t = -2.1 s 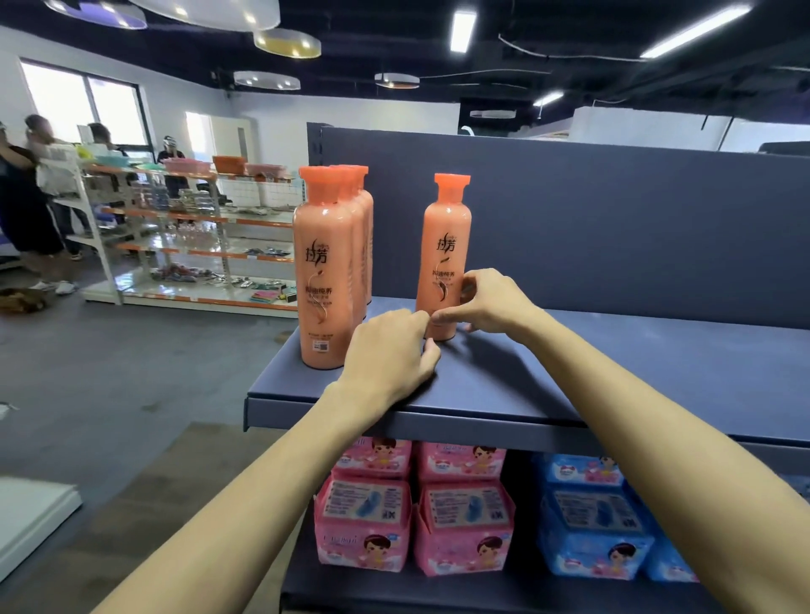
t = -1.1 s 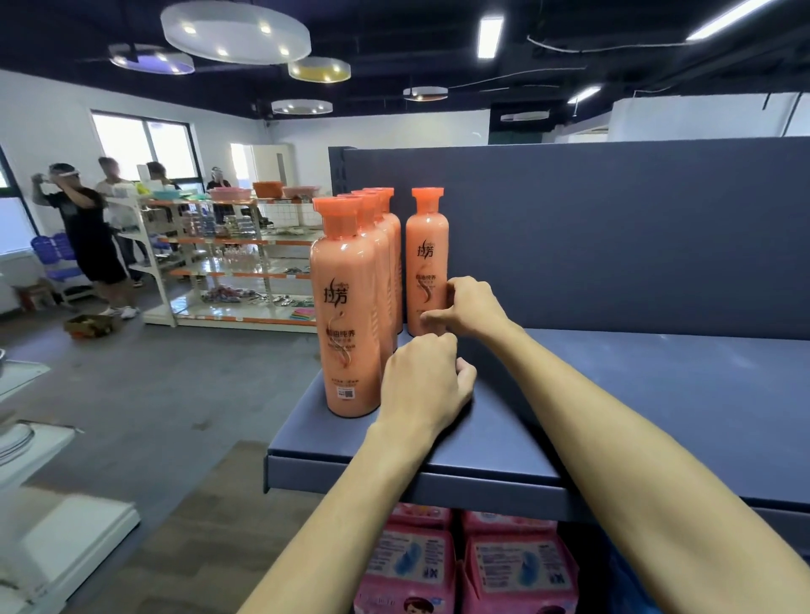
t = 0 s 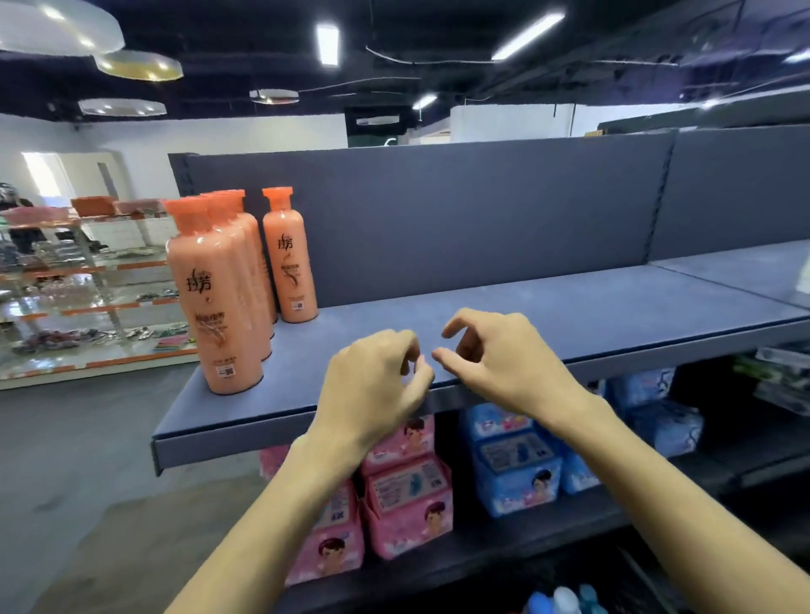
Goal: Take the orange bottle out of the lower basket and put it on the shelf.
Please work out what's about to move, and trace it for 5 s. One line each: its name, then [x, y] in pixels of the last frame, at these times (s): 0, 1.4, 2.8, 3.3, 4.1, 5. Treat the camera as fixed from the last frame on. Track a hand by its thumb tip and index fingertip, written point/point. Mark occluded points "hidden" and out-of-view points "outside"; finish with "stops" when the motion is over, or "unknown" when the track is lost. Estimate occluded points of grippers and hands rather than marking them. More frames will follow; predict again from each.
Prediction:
orange shampoo bottle: hidden outside outside [486, 592] [417, 294] [376, 285]
left hand: [422, 358]/[409, 367] outside outside outside [369, 390]/[358, 383] [318, 351]/[307, 342]
right hand: [435, 350]/[445, 336] outside outside [486, 590]/[475, 534] [407, 243]/[416, 223] [367, 324]/[394, 288]

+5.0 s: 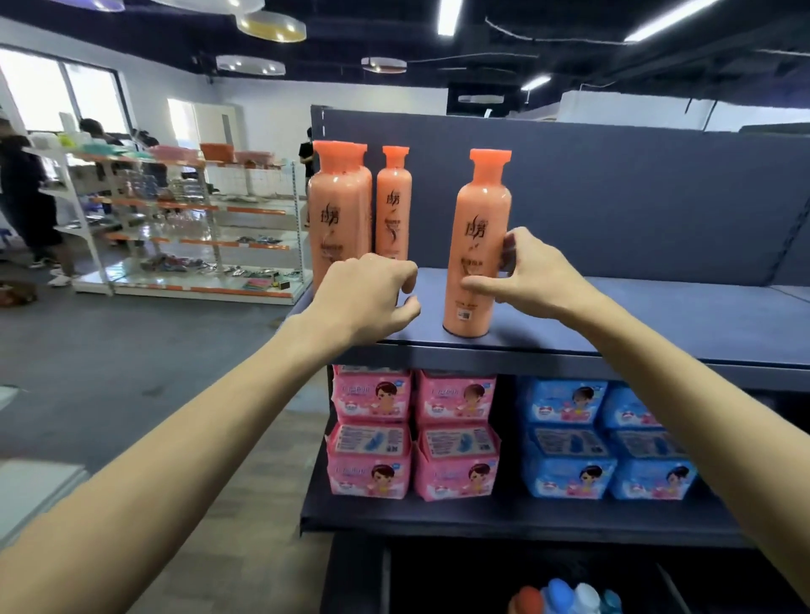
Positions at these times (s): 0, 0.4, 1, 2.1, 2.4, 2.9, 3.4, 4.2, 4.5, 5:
orange shampoo bottle: [477, 244] [453, 236] [408, 220] [396, 214] stops
orange shampoo bottle: [525, 601] [525, 601] [525, 601] [525, 601] [525, 601] [525, 601] [525, 601] [525, 601] [515, 611] outside
left hand: [417, 292]/[407, 283] [414, 305]/[404, 298] [412, 305]/[411, 293] [414, 283]/[410, 282] [415, 284]/[408, 287] [421, 286]/[414, 290] [504, 365]/[495, 367] [466, 579]/[461, 578] [469, 607]/[464, 611] outside
right hand: [462, 279]/[490, 252] [438, 295]/[459, 279] [401, 273]/[421, 262] [389, 260]/[415, 254] [400, 263]/[421, 261] [434, 274]/[439, 254] [528, 326]/[531, 305] [540, 596]/[543, 578] [533, 599]/[538, 590] [525, 601]/[523, 593]

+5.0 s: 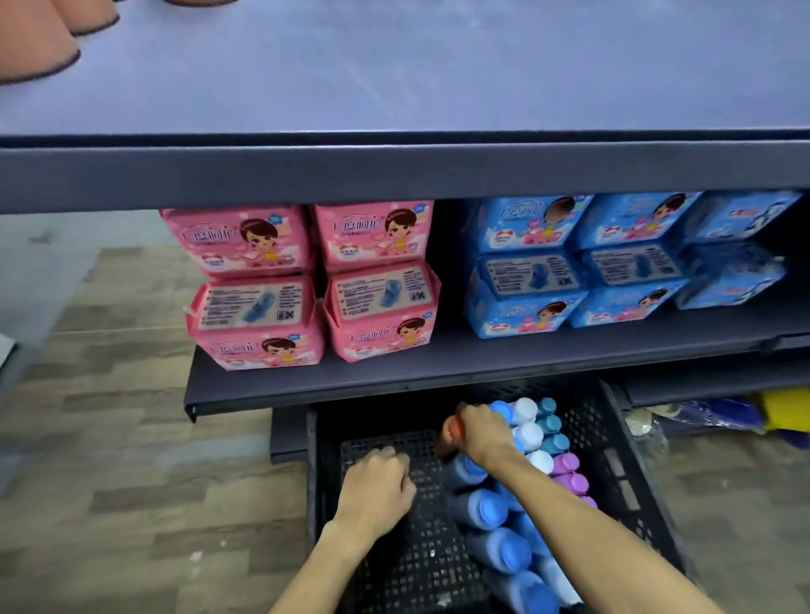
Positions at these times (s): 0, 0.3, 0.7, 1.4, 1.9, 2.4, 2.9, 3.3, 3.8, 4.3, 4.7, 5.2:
orange shampoo bottle: [449, 434] [448, 432] [459, 429] [487, 450] [394, 517] hidden outside outside outside outside outside outside
left hand: [411, 472]/[406, 474] [412, 456]/[407, 458] [414, 449]/[407, 444] [417, 402]/[405, 397] [319, 346]/[288, 356] unknown
right hand: [465, 428]/[463, 419] [452, 419]/[470, 414] [457, 407]/[481, 383] [463, 364]/[511, 337] [386, 202]/[554, 160] unknown

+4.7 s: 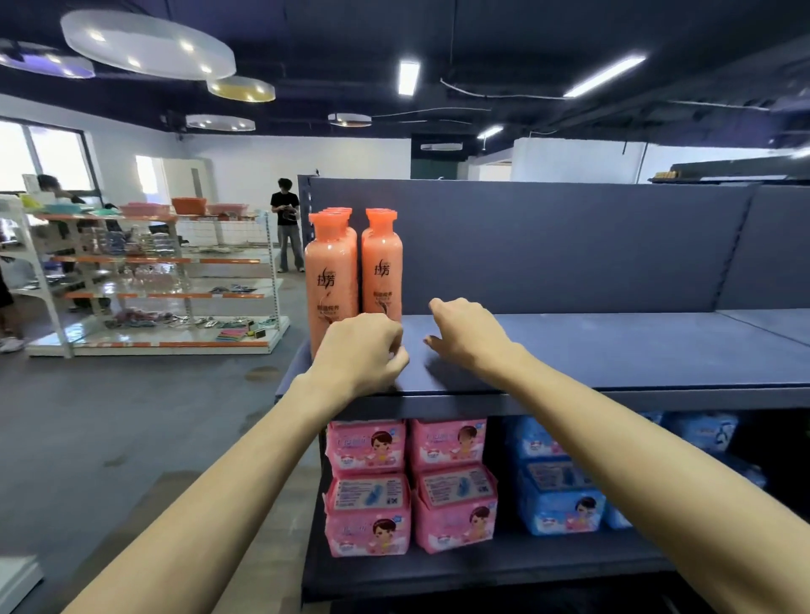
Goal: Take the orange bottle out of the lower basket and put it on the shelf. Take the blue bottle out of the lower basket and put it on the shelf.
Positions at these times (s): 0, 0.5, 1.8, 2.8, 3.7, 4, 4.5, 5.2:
blue shampoo bottle: outside outside outside outside [542, 506] [530, 409] [487, 297] [487, 294]
left hand: [402, 343]/[389, 350] [616, 391]/[600, 391] outside outside [480, 553]/[475, 545] [462, 508]/[453, 502] [443, 358]/[435, 358] [464, 326]/[455, 327]
right hand: [429, 335]/[446, 323] [647, 392]/[654, 380] outside outside [530, 492]/[549, 464] [522, 370]/[539, 350] [474, 240]/[496, 248] [487, 325]/[496, 280]

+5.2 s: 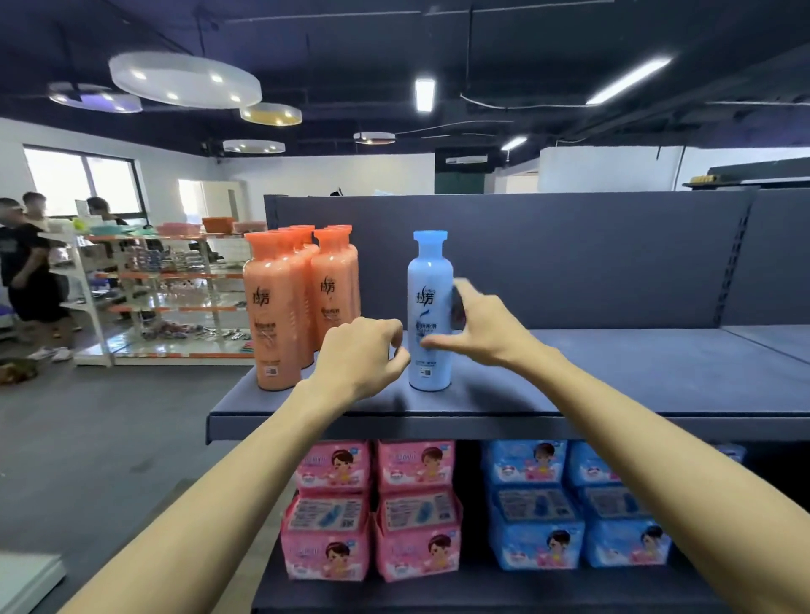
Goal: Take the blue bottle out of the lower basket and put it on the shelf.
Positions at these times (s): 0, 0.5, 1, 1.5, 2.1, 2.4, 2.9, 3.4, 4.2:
blue shampoo bottle: [430, 311] [417, 303] [396, 292] [382, 284] [380, 281] stops
left hand: [400, 345]/[393, 346] [390, 341]/[384, 341] [381, 333]/[369, 337] [377, 345]/[371, 341] [378, 351]/[370, 344] [378, 342]/[367, 345] [428, 351]/[418, 346] [547, 530]/[536, 524] outside
right hand: [425, 344]/[442, 298] [415, 361]/[427, 331] [396, 343]/[410, 325] [381, 329]/[394, 312] [381, 326]/[400, 310] [408, 332]/[416, 318] [461, 349]/[464, 336] [558, 568]/[556, 547] outside

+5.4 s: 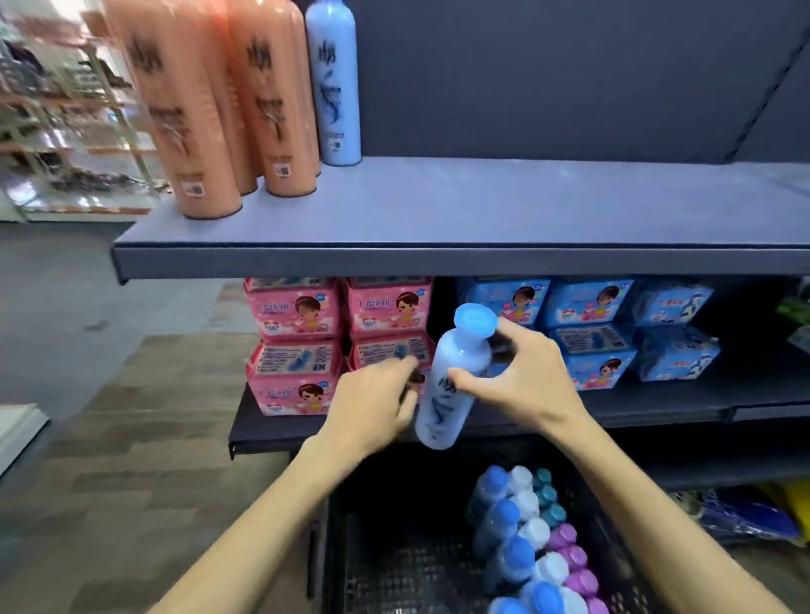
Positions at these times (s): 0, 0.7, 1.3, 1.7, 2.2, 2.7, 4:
blue shampoo bottle: [453, 377] [405, 166] [343, 23] [345, 54] [352, 71] [324, 63] [321, 50]
left hand: [413, 391]/[410, 376] [381, 213]/[386, 198] [328, 85]/[327, 77] [326, 112]/[320, 107] [327, 160]/[312, 161] [323, 149]/[305, 157] [401, 167]/[384, 170]
right hand: [455, 372]/[461, 338] [430, 151]/[444, 142] outside/[402, 16] [353, 36]/[373, 33] [358, 171]/[386, 140] [341, 153]/[362, 130] [429, 184]/[434, 148]

